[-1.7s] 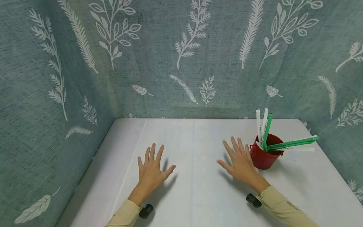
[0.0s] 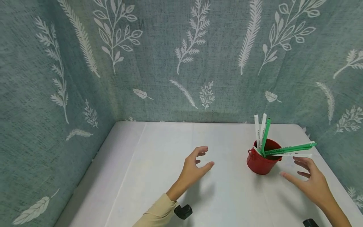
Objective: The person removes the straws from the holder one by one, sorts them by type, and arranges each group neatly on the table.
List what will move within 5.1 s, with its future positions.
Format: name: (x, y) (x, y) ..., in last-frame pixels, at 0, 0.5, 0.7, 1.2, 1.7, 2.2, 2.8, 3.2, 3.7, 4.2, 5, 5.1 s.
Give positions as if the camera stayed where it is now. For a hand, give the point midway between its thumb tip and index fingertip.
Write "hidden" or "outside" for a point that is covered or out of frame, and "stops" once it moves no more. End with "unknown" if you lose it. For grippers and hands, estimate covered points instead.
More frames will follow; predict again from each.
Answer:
white paper-wrapped straw: (258, 151) (258, 151) (258, 151) (258, 151) (258, 151) (257, 150) (253, 139) (248, 131) (243, 122) (242, 135) (240, 149) (241, 150)
left hand: (206, 154) (220, 152) (226, 151) (243, 151) (252, 149) (250, 149) (245, 134) (238, 121) (234, 111) (232, 114) (231, 127) (232, 128)
right hand: (282, 162) (271, 150) (267, 149) stops

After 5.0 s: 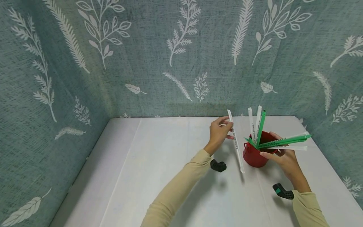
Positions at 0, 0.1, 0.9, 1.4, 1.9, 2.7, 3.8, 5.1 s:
white paper-wrapped straw: (236, 141) (237, 143) (237, 151) (237, 153) stops
left hand: (226, 119) (227, 121) (229, 131) (229, 134) (228, 136) (231, 140) (238, 127) (249, 122)

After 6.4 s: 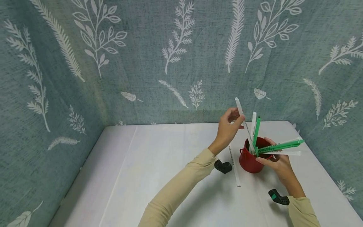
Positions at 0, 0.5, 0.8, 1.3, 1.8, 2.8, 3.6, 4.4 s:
white paper-wrapped straw: (245, 125) (239, 118) (236, 116) (228, 122) (226, 132) (225, 143) (226, 150) (226, 154)
left hand: (238, 114) (231, 107) (226, 102) (218, 106) (217, 113) (217, 125) (218, 132) (220, 138)

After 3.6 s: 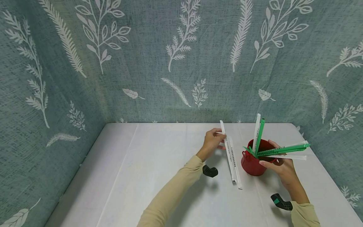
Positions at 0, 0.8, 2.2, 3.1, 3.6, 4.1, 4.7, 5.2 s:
white paper-wrapped straw: (228, 151) (230, 154) (232, 162) (232, 167) stops
left hand: (221, 133) (222, 139) (221, 146) (226, 137) (232, 132) (240, 126) (249, 122) (253, 127)

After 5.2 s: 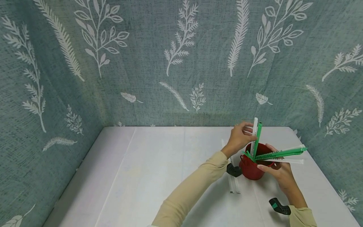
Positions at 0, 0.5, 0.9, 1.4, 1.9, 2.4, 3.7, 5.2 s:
white paper-wrapped straw: (254, 136) (253, 136) (248, 132) (247, 128) (246, 126) (241, 126) (224, 143) (222, 160)
left hand: (250, 131) (250, 131) (243, 126) (241, 119) (241, 113) (232, 109) (218, 126) (215, 141)

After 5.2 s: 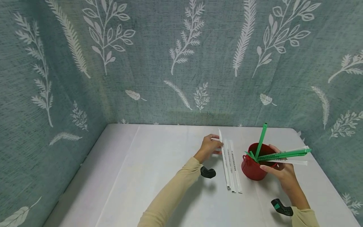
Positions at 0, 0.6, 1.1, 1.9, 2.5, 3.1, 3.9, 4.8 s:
white paper-wrapped straw: (224, 160) (224, 162) (224, 163) (222, 163) (223, 164) (229, 169) stops
left hand: (217, 140) (219, 145) (218, 147) (215, 147) (216, 148) (218, 141) (240, 129) (275, 129)

